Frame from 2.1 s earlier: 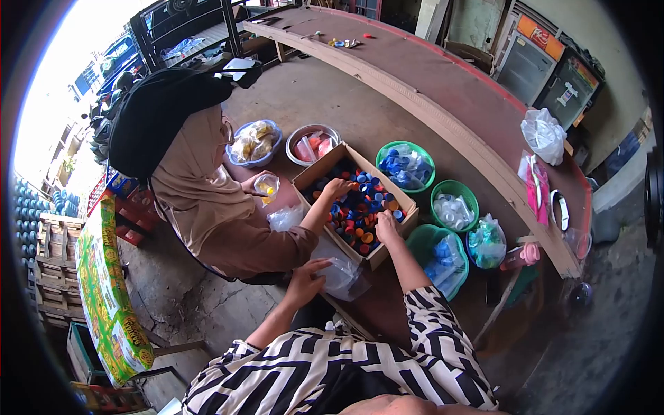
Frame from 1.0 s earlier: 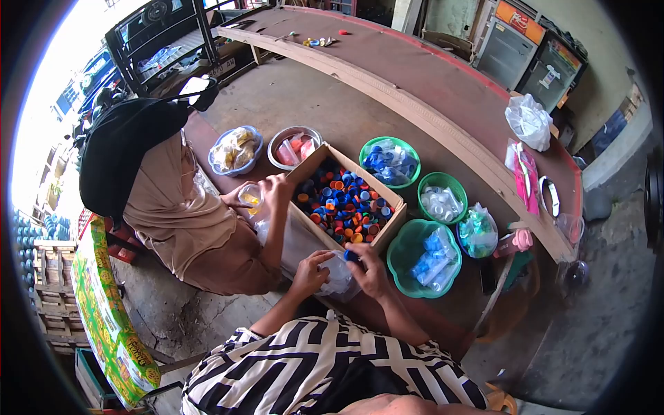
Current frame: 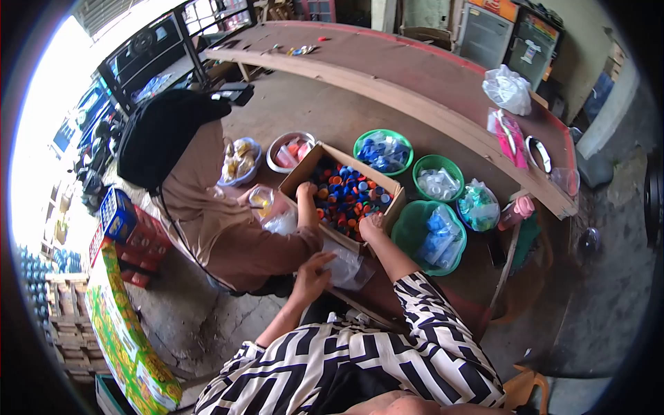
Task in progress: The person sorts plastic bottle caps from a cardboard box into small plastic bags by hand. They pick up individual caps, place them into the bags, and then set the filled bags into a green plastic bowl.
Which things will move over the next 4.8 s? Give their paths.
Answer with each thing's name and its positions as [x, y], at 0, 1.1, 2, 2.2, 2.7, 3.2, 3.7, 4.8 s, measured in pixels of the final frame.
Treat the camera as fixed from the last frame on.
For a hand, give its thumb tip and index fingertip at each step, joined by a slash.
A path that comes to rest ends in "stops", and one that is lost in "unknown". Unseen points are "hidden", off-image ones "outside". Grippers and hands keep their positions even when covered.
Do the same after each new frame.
small clear plastic bag: [341, 267] [354, 264] [348, 246] [351, 244] [348, 258] [343, 262] [345, 252] [347, 255]
left hand: [327, 269]/[334, 253] [341, 264]/[348, 247] [335, 242]/[343, 229] [338, 239]/[346, 226] [333, 254]/[342, 241] [329, 261]/[335, 246] [331, 249]/[338, 232] [338, 243]/[345, 227]
right hand: [365, 226]/[366, 224] [380, 240]/[380, 235] [365, 217]/[367, 219] [366, 222]/[368, 222] [359, 216]/[359, 215] [350, 213]/[350, 208] [354, 209]/[353, 207] [353, 240]/[353, 233]

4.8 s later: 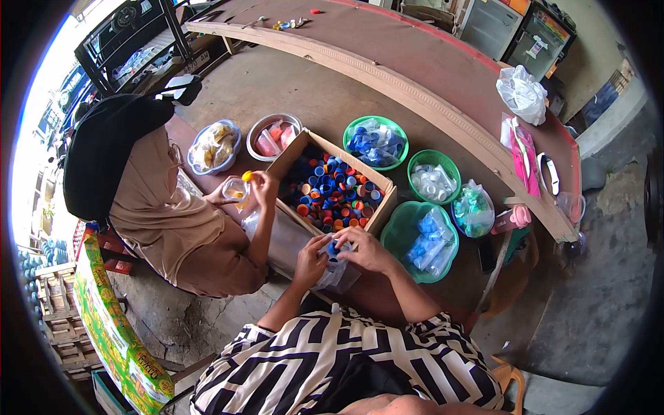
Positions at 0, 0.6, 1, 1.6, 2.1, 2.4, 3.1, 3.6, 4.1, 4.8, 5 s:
small clear plastic bag: [333, 265] [336, 261] [338, 257] [333, 252] [336, 255] [338, 249] [338, 251] [348, 252] [346, 274] stops
blue bottle cap: hidden hidden hidden hidden hidden hidden hidden [358, 209] [388, 249] hidden hidden
left hand: [324, 251]/[331, 234] [323, 259]/[331, 243] [326, 253]/[334, 237] [322, 246]/[329, 230] [324, 252]/[332, 235] [327, 246]/[335, 230] [327, 248]/[335, 232] [333, 249]/[347, 234] [331, 265]/[346, 253] stops
right hand: [340, 253]/[341, 245] [350, 203]/[348, 201] [340, 211]/[342, 209] [339, 227]/[338, 227] [347, 201]/[349, 197] [353, 215]/[353, 209] [345, 204]/[349, 199] [360, 210]/[357, 199] [386, 250]/[386, 240] [374, 244]/[370, 241] [359, 212]/[361, 201]

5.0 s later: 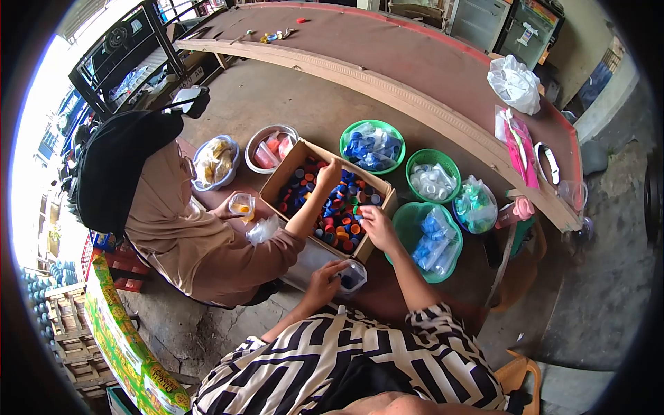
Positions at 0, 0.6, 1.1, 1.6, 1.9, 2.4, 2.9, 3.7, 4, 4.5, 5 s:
small clear plastic bag: [351, 277] [354, 273] [354, 273] [345, 274] [345, 277] [344, 281] [345, 277] [341, 278] [346, 272] [370, 278] [377, 267]
left hand: [337, 276]/[348, 261] [338, 270]/[350, 257] [339, 267]/[350, 254] [333, 275]/[342, 259] [331, 278]/[339, 261] [330, 284]/[338, 267] [333, 272]/[342, 255] [326, 278]/[335, 262] [331, 271]/[339, 255] [358, 276]/[371, 260] [368, 264]/[377, 250]
right hand: [359, 218]/[361, 207] [352, 215]/[344, 206] [353, 219]/[355, 215] [355, 259]/[359, 254] [358, 234]/[358, 233] [358, 214]/[355, 211] [353, 267]/[351, 265] [348, 226]/[344, 221] [362, 243]/[361, 233] [379, 289]/[377, 276] [395, 274]/[397, 263]

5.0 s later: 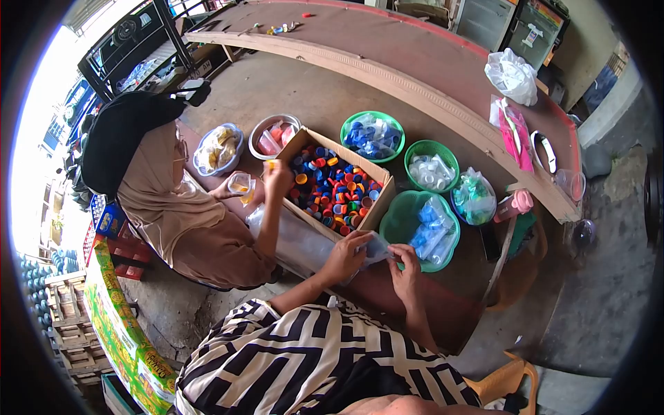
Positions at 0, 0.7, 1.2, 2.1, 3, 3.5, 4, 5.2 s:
blue bottle cap: hidden hidden hidden [365, 213] [391, 238] hidden hidden hidden
left hand: [362, 246]/[371, 232] [350, 194]/[350, 186] [324, 155]/[325, 147] [357, 205]/[365, 202] [364, 236]/[361, 228] [358, 244]/[364, 230] [349, 173]/[347, 165] [335, 188]/[329, 180]
right hand: [389, 258]/[391, 246] [398, 242]/[397, 234] [408, 244]/[409, 237] [378, 231]/[381, 218] [394, 239]/[396, 230] [378, 241]/[376, 230] [400, 233]/[400, 225] [406, 250]/[406, 241]

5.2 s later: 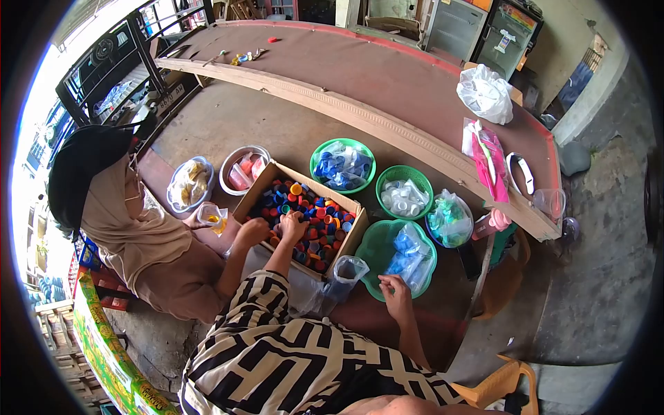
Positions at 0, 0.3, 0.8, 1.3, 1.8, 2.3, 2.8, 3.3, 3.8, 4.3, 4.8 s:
small clear plastic bag: [347, 275] [347, 275] [341, 287] [342, 283] [348, 287] [351, 289] [364, 293] [377, 301] [363, 304] [347, 315] [334, 315]
blue bottle cap: hidden [318, 224] [355, 274] [357, 270] hidden hidden hidden hidden hidden hidden hidden
left hand: [307, 221]/[301, 214] [318, 226]/[318, 224] [353, 279]/[353, 266] [347, 270]/[349, 264] [333, 285]/[341, 271] [317, 248]/[304, 211] [333, 300]/[349, 285] [342, 314]/[348, 299] [334, 315]/[327, 294] [337, 315]/[336, 302] [321, 316]/[328, 315]
right hand: [381, 283]/[381, 274] [376, 287]/[376, 279] [353, 279]/[351, 260] [352, 273]/[353, 256] [351, 294]/[352, 266] [363, 290]/[359, 274] [381, 302]/[382, 282] [414, 312]/[429, 295] [375, 307]/[375, 294] [361, 320]/[355, 307] [339, 321]/[338, 313]

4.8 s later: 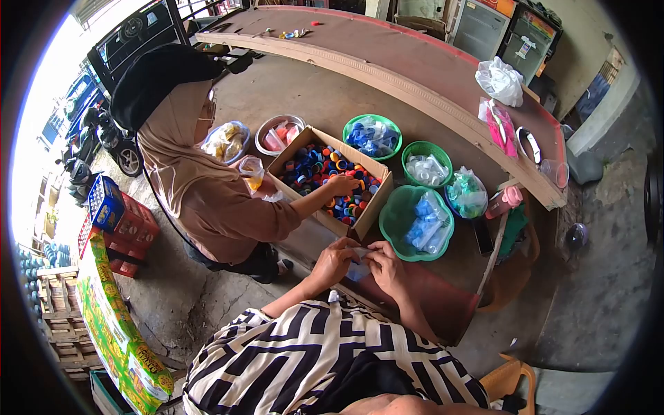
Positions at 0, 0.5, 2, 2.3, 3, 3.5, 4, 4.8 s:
small clear plastic bag: [358, 265] [342, 251] [310, 231] [313, 231] [319, 237] [317, 238] [316, 241] [346, 246]
yellow-orange bottle cap: hidden hidden [341, 179] [347, 180] [356, 187] [356, 187] [356, 187] hidden
left hand: [348, 257]/[355, 256] [331, 241]/[340, 229] [300, 222]/[307, 211] [301, 220]/[309, 210] [314, 226]/[322, 214] [308, 231]/[316, 220] [306, 235]/[313, 222] [340, 234]/[344, 225]
right hand: [366, 263]/[366, 253] [350, 249]/[345, 228] [338, 182]/[338, 172] [338, 180]/[345, 172] [343, 201]/[342, 195] [334, 198]/[334, 191] [331, 192]/[335, 189] [350, 250]/[350, 235]

